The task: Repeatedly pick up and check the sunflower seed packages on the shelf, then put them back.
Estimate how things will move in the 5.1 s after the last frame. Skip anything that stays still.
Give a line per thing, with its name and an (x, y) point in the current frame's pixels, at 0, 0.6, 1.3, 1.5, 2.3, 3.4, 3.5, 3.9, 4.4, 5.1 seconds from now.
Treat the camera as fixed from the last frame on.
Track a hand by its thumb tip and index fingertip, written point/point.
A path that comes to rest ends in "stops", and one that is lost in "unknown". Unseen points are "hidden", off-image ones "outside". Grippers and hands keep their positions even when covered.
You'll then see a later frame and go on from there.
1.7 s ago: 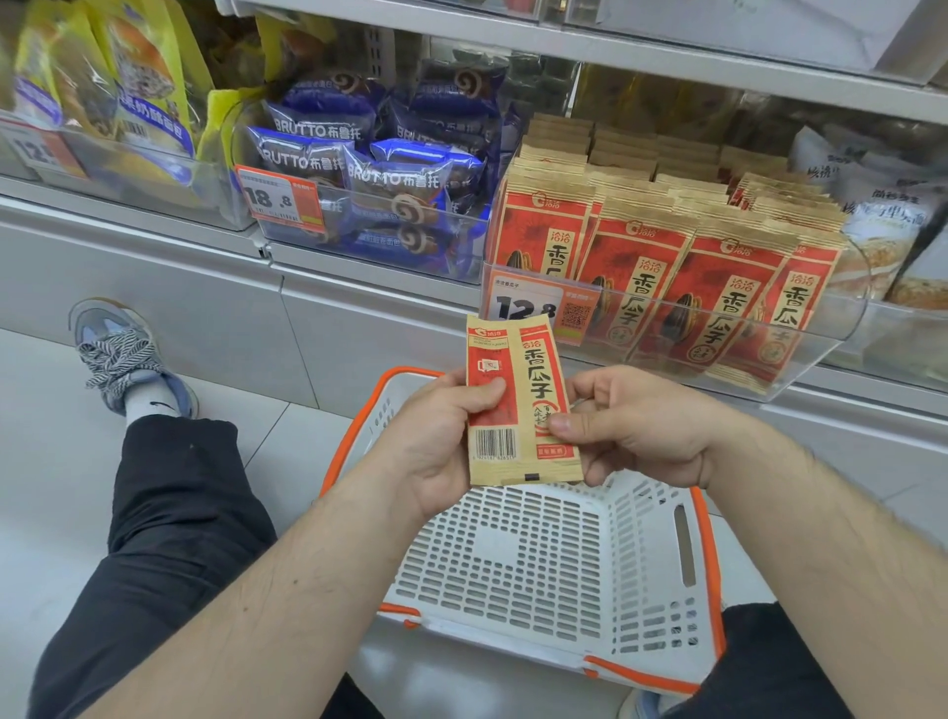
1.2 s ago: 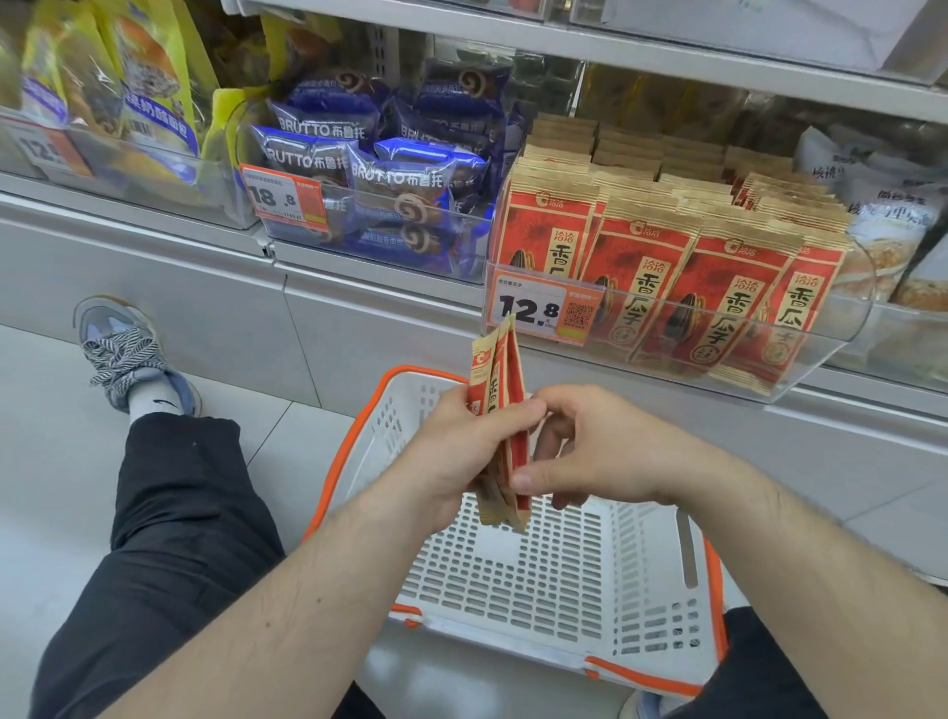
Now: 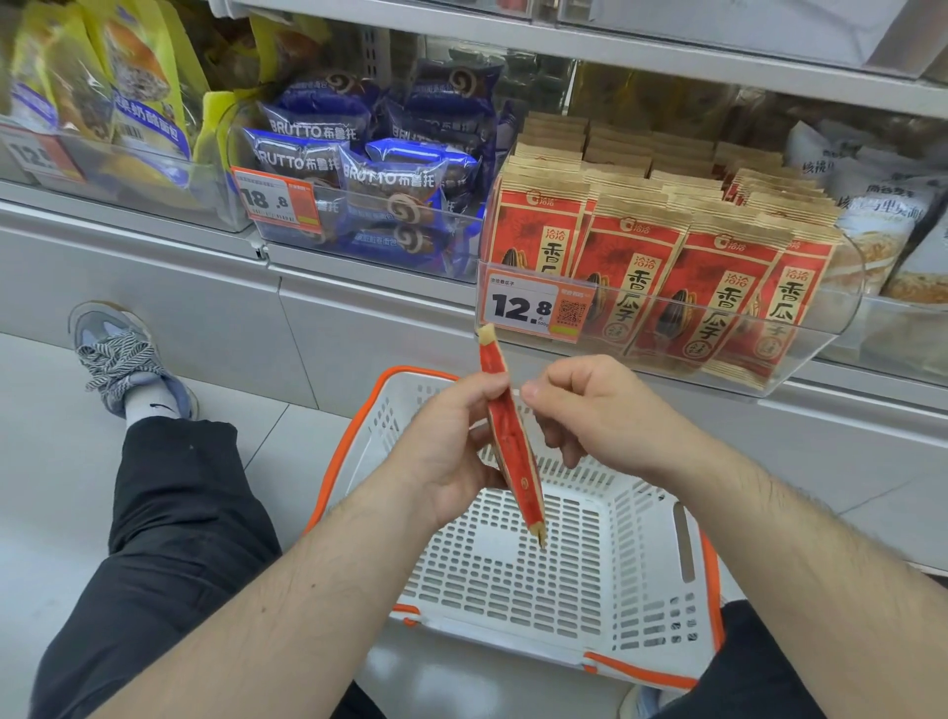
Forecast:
red and tan sunflower seed packet: (511, 434) (498, 424) (500, 409) (509, 372) (538, 186) (509, 219) (510, 210) (515, 201) stops
left hand: (515, 377)/(519, 399) (488, 372)/(495, 388) (446, 334)/(488, 346) (467, 286)/(508, 301) (497, 98)/(515, 86) (494, 154)/(505, 145) (504, 149)/(518, 153) (500, 147)/(500, 139) (496, 147)/(529, 128) (539, 95)/(543, 86)
right hand: (516, 386)/(542, 426) (525, 465)/(545, 487) (501, 401)/(510, 393) (533, 332)/(536, 320) (554, 179)/(559, 162) (523, 241)/(554, 214) (523, 232)/(562, 212) (521, 184)/(545, 181) (501, 165)/(529, 166) (599, 126)/(614, 124)

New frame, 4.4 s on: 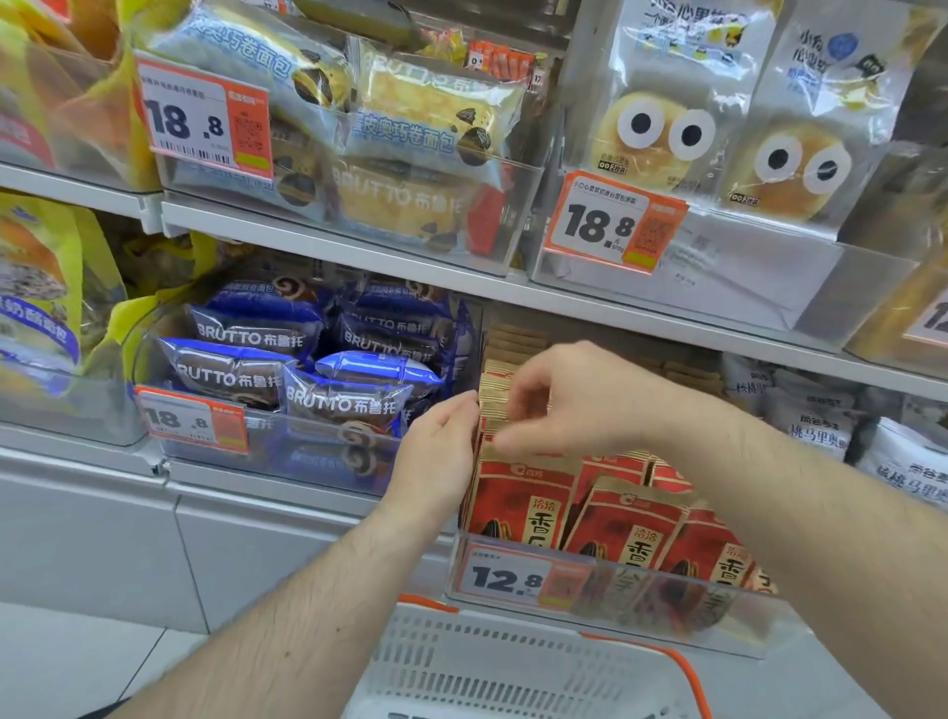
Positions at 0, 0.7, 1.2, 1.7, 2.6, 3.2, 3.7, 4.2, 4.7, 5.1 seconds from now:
red and tan sunflower seed packet: hidden hidden hidden hidden hidden (600, 368) (634, 373) (626, 617) (649, 684) outside
left hand: (476, 397)/(524, 407) (522, 352)/(521, 335) (557, 404)/(552, 390) (555, 404)/(551, 390) (549, 401)/(549, 384) (540, 374)/(551, 367) (594, 305)/(581, 255) (622, 487)/(646, 494) (630, 538)/(655, 553) (635, 560)/(678, 590)
right hand: (490, 436)/(518, 431) (573, 366)/(581, 356) (566, 381)/(579, 342) (561, 381)/(582, 362) (569, 366)/(578, 386) (641, 356)/(625, 348) (719, 255)/(695, 257) (661, 493)/(660, 485) (673, 558)/(681, 588) (710, 577)/(690, 606)

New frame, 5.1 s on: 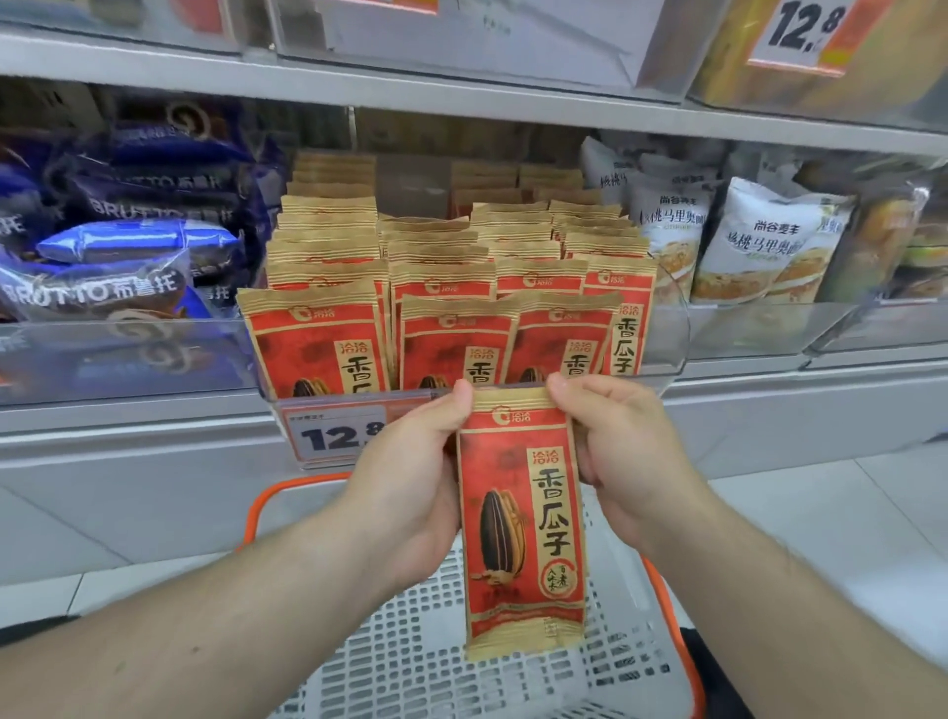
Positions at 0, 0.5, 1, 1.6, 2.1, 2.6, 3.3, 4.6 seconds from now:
red and tan sunflower seed packet: (520, 519) (520, 532) (519, 528) (521, 474) (528, 494) (545, 534) (533, 585) (526, 563)
left hand: (471, 380)/(522, 398) (483, 405)/(513, 407) (478, 402)/(508, 403) (509, 450)/(534, 439) (518, 467)/(544, 462) (567, 498)/(566, 489) (548, 503)/(566, 547) (506, 488)/(511, 524)
right hand: (546, 376)/(526, 409) (559, 406)/(558, 436) (547, 424)/(541, 474) (543, 449)/(528, 469) (563, 587)/(524, 484) (525, 597)/(522, 534) (540, 468)/(539, 507) (560, 639)/(577, 648)

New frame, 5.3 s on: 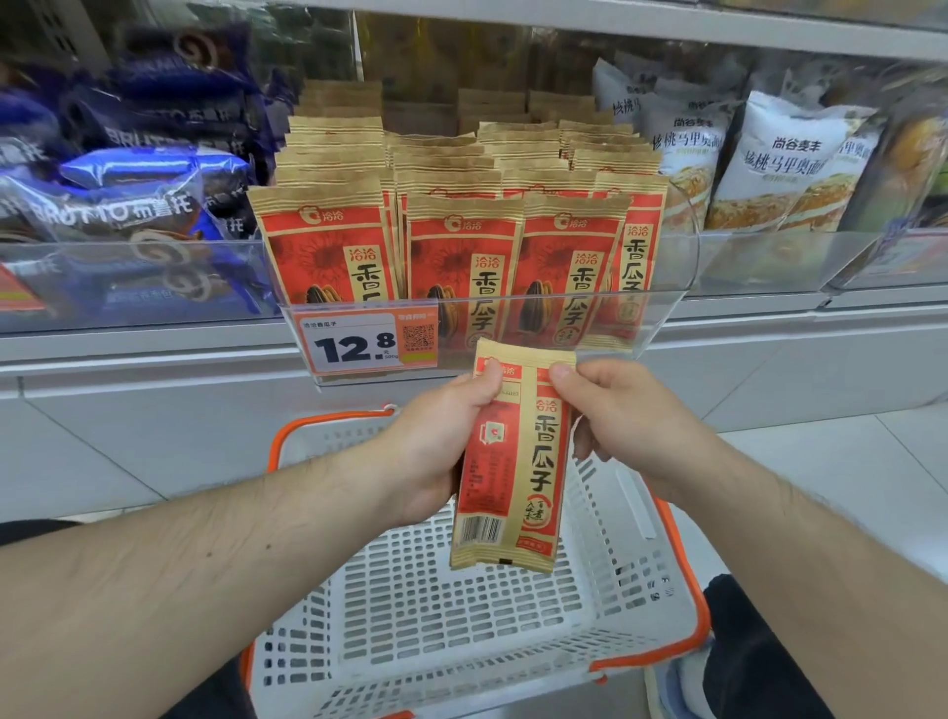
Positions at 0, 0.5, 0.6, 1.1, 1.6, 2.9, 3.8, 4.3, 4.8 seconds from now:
red and tan sunflower seed packet: (514, 457) (528, 454) (530, 455) (525, 462) (530, 466) (525, 498) (524, 481) (520, 473) (510, 457)
left hand: (501, 364)/(537, 389) (496, 360)/(549, 381) (497, 359)/(548, 383) (490, 391)/(534, 419) (497, 429)/(531, 438) (527, 445)/(549, 457) (508, 418)/(508, 441) (508, 414)/(530, 431) (480, 360)/(522, 379)
right hand: (549, 370)/(540, 408) (573, 358)/(552, 397) (574, 358)/(554, 398) (551, 452)/(548, 448) (559, 499)/(532, 447) (533, 395)/(537, 427) (560, 519)/(571, 531) (517, 481)/(541, 469) (519, 412)/(523, 424)

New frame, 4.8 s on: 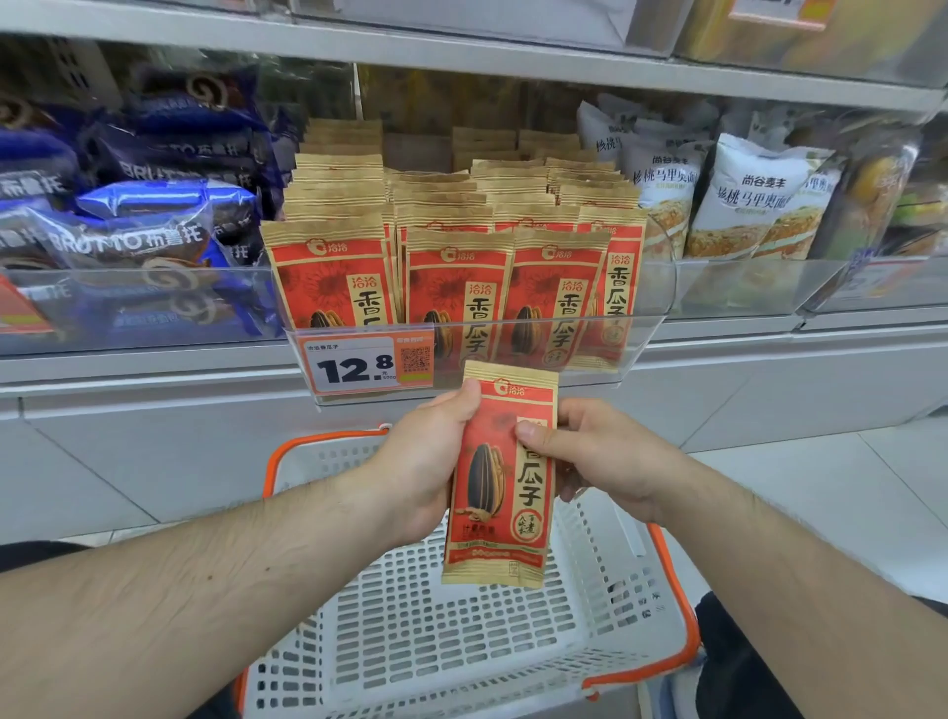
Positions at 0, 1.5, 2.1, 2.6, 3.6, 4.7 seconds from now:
red and tan sunflower seed packet: (502, 473) (430, 132) (434, 169) (414, 160) hidden (414, 154)
red and tan sunflower seed packet: hidden hidden hidden hidden (416, 150) (410, 301)
left hand: (473, 380)/(513, 398) (369, 159)/(369, 145) (366, 253)/(376, 171) (363, 255)/(375, 167) (369, 258)/(372, 167) (377, 203)/(400, 194)
right hand: (510, 430)/(514, 442) (455, 109)/(432, 106) (426, 124)/(434, 123) (402, 123)/(396, 120) (430, 110)/(417, 121) (399, 159)/(377, 129)

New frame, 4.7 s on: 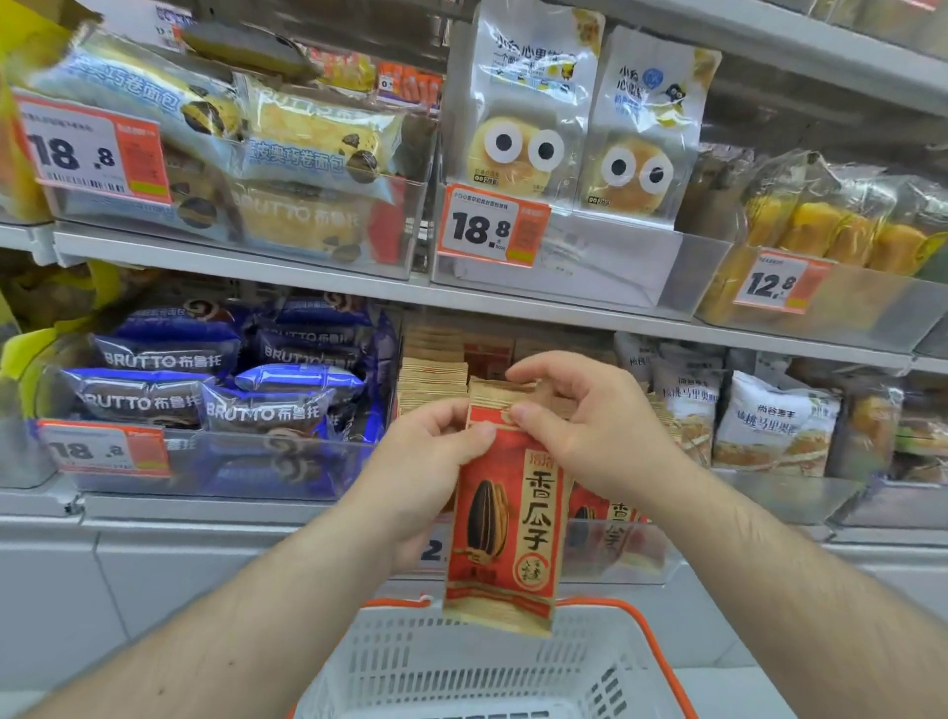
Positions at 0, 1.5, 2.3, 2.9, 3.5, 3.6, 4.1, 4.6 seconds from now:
red and tan sunflower seed packet: (508, 508) (542, 576) (552, 513) (544, 499) (555, 566) (557, 572) (565, 620) (554, 574)
left hand: (489, 427)/(508, 423) (513, 464)/(542, 466) (541, 492)/(561, 483) (530, 475)/(542, 472) (598, 594)/(585, 546) (586, 594)/(586, 555) (580, 570)/(608, 608) (564, 539)/(568, 541)
right hand: (511, 400)/(501, 382) (574, 498)/(574, 551) (586, 497)/(572, 530) (568, 554)/(553, 527) (586, 516)/(570, 538) (587, 509)/(580, 547) (576, 526)/(578, 573) (567, 595)/(589, 620)

